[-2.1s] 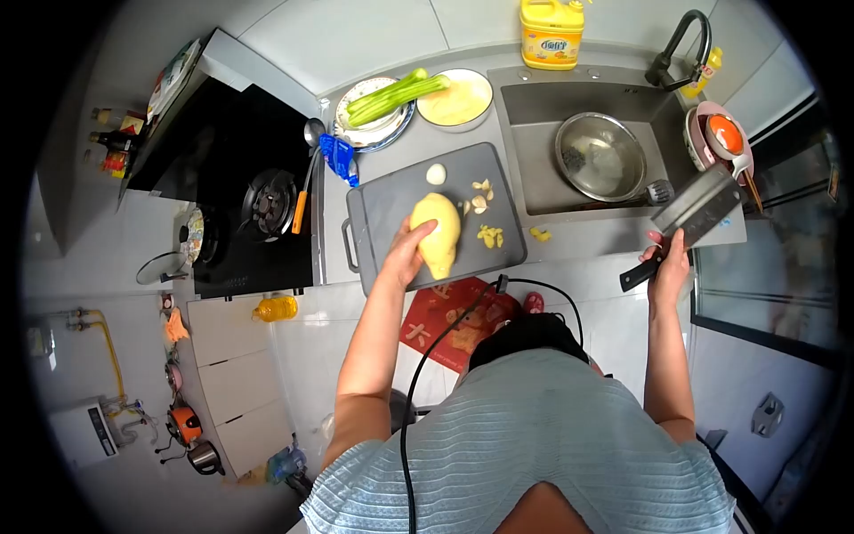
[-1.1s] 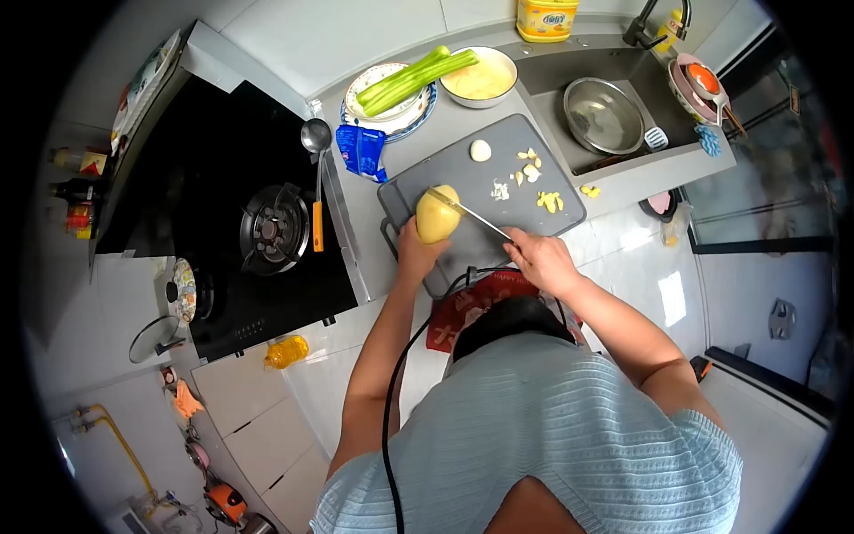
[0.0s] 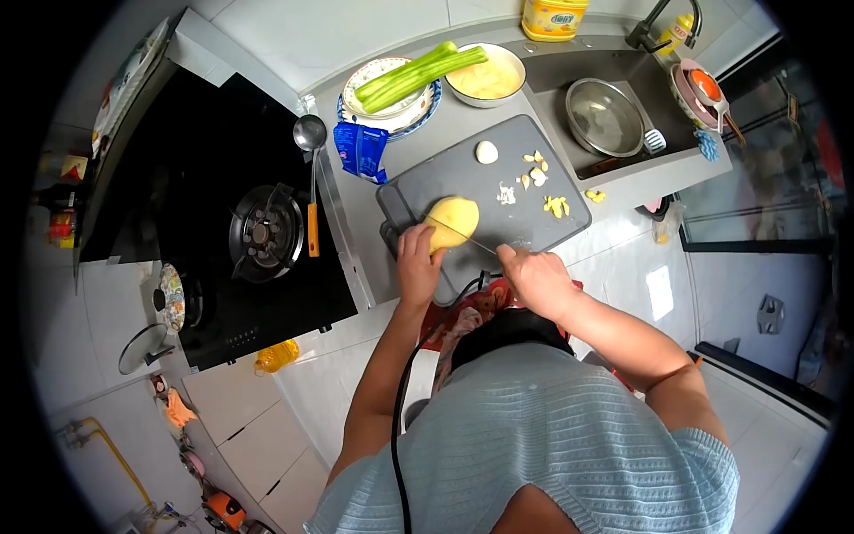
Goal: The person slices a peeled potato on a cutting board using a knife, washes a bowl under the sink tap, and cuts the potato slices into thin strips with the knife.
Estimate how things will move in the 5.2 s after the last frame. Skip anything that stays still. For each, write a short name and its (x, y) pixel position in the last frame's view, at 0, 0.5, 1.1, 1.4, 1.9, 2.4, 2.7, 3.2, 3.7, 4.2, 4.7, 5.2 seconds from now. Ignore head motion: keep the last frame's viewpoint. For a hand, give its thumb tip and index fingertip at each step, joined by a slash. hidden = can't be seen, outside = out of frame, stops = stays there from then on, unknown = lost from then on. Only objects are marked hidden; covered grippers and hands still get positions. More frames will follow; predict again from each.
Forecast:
peeled yellow potato: (451, 222) (452, 221) (457, 228) (443, 223) (465, 233) (441, 231) (444, 230) (444, 219) (450, 232) (466, 235) (463, 240) (461, 224)
cleaver with black handle: (463, 236) (486, 220) (500, 230) (498, 226) (503, 227) (505, 227) (505, 229) (501, 232) (494, 227) (492, 222) (486, 223) (484, 227)
left hand: (442, 251)/(433, 228) (454, 248)/(440, 209) (454, 247)/(444, 210) (442, 221)/(428, 201) (457, 256)/(454, 212) (429, 234)/(428, 247) (443, 246)/(424, 225) (449, 237)/(433, 200) (437, 233)/(420, 217) (454, 258)/(476, 224) (470, 257)/(477, 226) (467, 243)/(467, 214)
right hand: (517, 270)/(513, 261) (521, 247)/(520, 238) (534, 255)/(536, 247) (537, 251)/(537, 244) (540, 257)/(538, 251) (544, 259)/(541, 251) (545, 263)/(543, 257) (543, 267)/(542, 259) (537, 258)/(535, 252) (531, 258)/(529, 246) (539, 264)/(526, 231) (531, 273)/(525, 230)

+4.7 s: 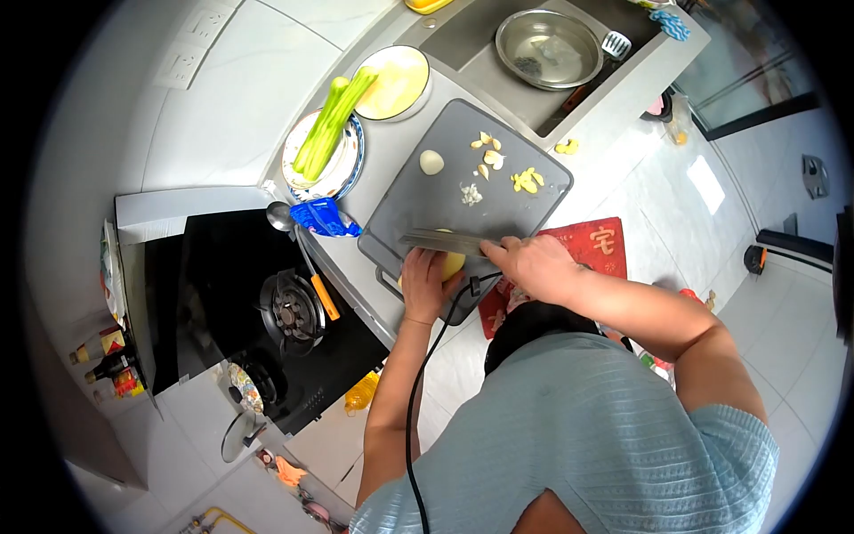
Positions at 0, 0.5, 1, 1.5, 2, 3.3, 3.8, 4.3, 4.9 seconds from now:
peeled yellow potato: (446, 260) (438, 245) (444, 265) (439, 254) (440, 256) (422, 272) stops
cleaver with black handle: (451, 242) (448, 243) (448, 249) (451, 227) (457, 220) (354, 290) (353, 319) (359, 315) (359, 315)
left hand: (457, 275)/(446, 247) (449, 262)/(433, 239) (452, 274)/(444, 255) (449, 265)/(433, 246) (454, 274)/(433, 250) (449, 431)/(449, 429) (443, 426)/(440, 421) (434, 441)/(431, 443) (444, 465)/(446, 467)
right hand: (515, 267)/(487, 239) (510, 279)/(485, 239) (512, 282)/(490, 253) (515, 249)/(492, 227) (512, 243)/(490, 222) (376, 309)/(358, 295) (394, 335)/(373, 323) (570, 402)/(573, 395) (482, 381)/(484, 372)

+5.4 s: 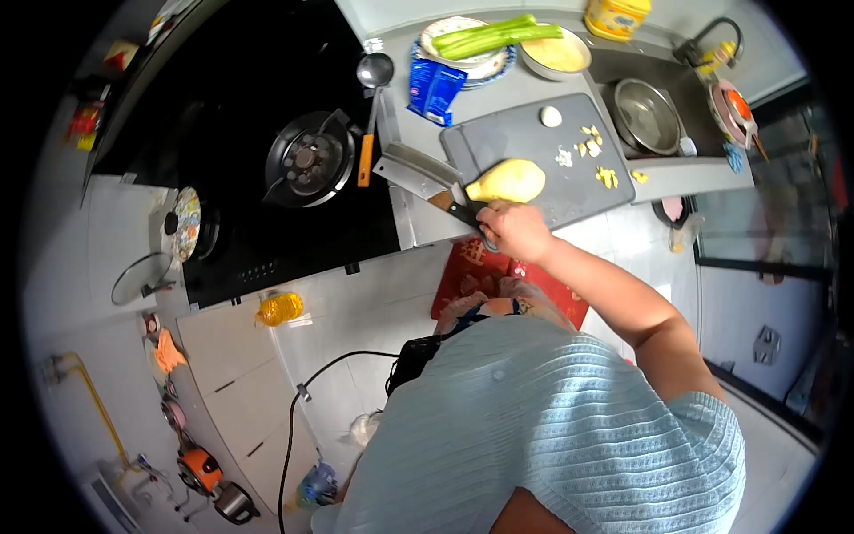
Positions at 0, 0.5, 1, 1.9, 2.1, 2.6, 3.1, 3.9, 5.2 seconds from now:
peeled yellow potato: (510, 182) (510, 182) (510, 182) (528, 185) stops
cleaver with black handle: (427, 179) (423, 176) (530, 185) (551, 165) (541, 175) (549, 173) (546, 168) (535, 161) (549, 168)
left hand: (400, 414)/(395, 418) (359, 238)/(374, 240) (442, 192)/(434, 183) (526, 205)/(532, 172) (521, 207)/(528, 173) (530, 205)/(532, 181) (530, 200)/(529, 177) stops
right hand: (488, 228)/(487, 224) (460, 224)/(446, 193) (548, 246)/(551, 198) (590, 194)/(587, 181) (583, 216)/(578, 194) (591, 219)/(587, 203) (583, 214)/(580, 197) (571, 204)/(569, 191) (591, 218)/(583, 198)

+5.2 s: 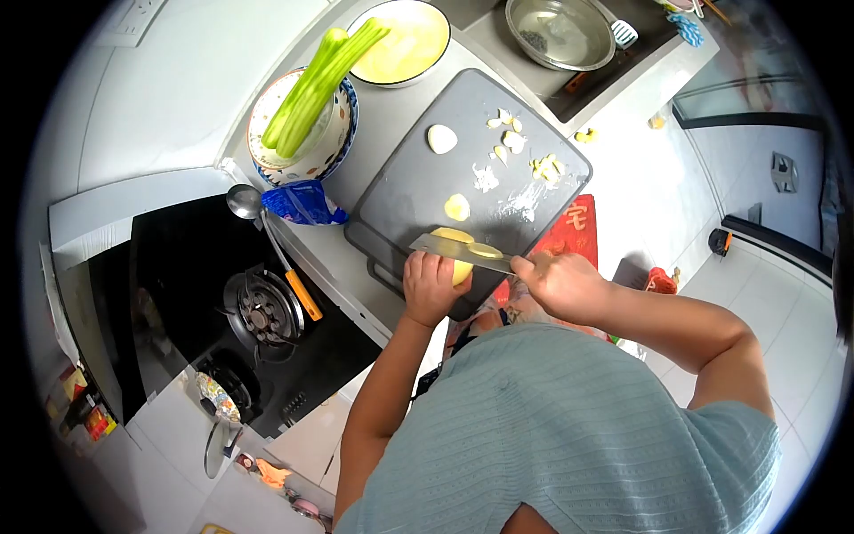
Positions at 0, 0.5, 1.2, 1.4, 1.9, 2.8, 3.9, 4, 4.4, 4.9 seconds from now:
cleaver with black handle: (464, 252) (448, 246) (429, 231) (447, 253) (462, 260) (454, 257) (457, 261) (462, 261) (446, 250) (434, 239)
right hand: (539, 282)/(522, 260) (520, 274)/(505, 254) (492, 256)/(482, 240) (515, 284)/(504, 262) (536, 290)/(517, 263) (529, 287)/(511, 259) (528, 294)/(511, 263) (535, 293)/(518, 265) (514, 289)/(494, 253) (496, 262)/(482, 244)

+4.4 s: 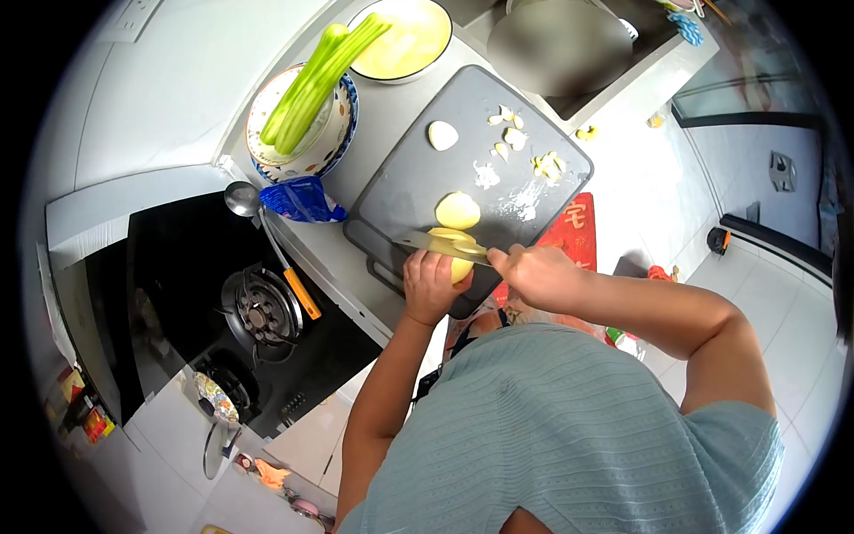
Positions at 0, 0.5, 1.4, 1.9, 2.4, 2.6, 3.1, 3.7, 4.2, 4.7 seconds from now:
cleaver with black handle: (447, 247) (435, 236) (441, 248) (438, 251) (451, 257) (435, 243) (443, 262) (433, 242) (457, 267) (433, 244)
right hand: (515, 287)/(496, 250) (498, 260)/(483, 241) (512, 283)/(490, 249) (507, 277)/(492, 255) (519, 292)/(501, 258) (501, 270)/(487, 250) (514, 296)/(494, 259) (503, 278)/(479, 245) (527, 301)/(511, 269) (497, 271)/(485, 253)

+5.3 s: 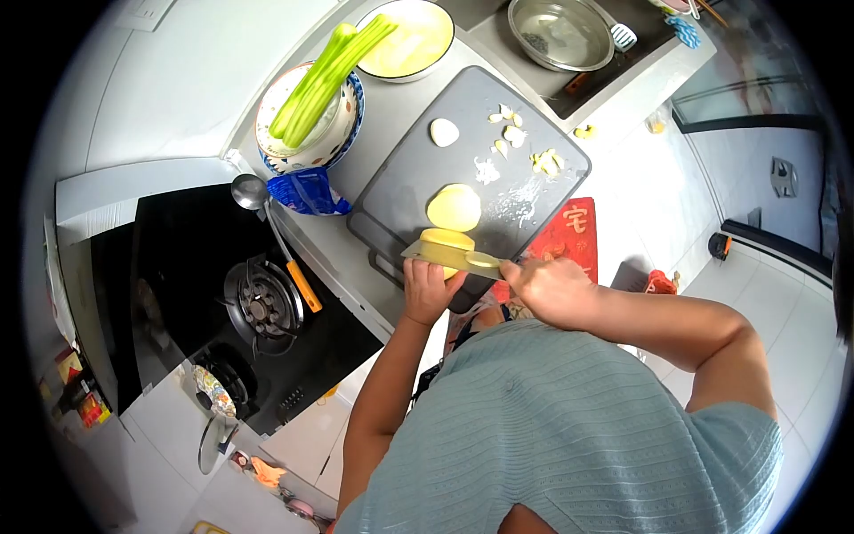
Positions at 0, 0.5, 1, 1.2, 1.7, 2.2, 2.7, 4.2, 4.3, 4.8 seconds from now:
cleaver with black handle: (455, 259) (438, 236) (457, 261) (444, 251) (438, 251) (444, 255) (436, 241) (453, 268) (453, 268) (435, 245)
right hand: (525, 294)/(508, 260) (501, 263)/(489, 244) (525, 292)/(510, 264) (508, 283)/(496, 256) (507, 281)/(493, 259) (513, 288)/(497, 264) (499, 273)/(482, 246) (523, 300)/(505, 272) (523, 299)/(507, 272) (495, 275)/(479, 253)

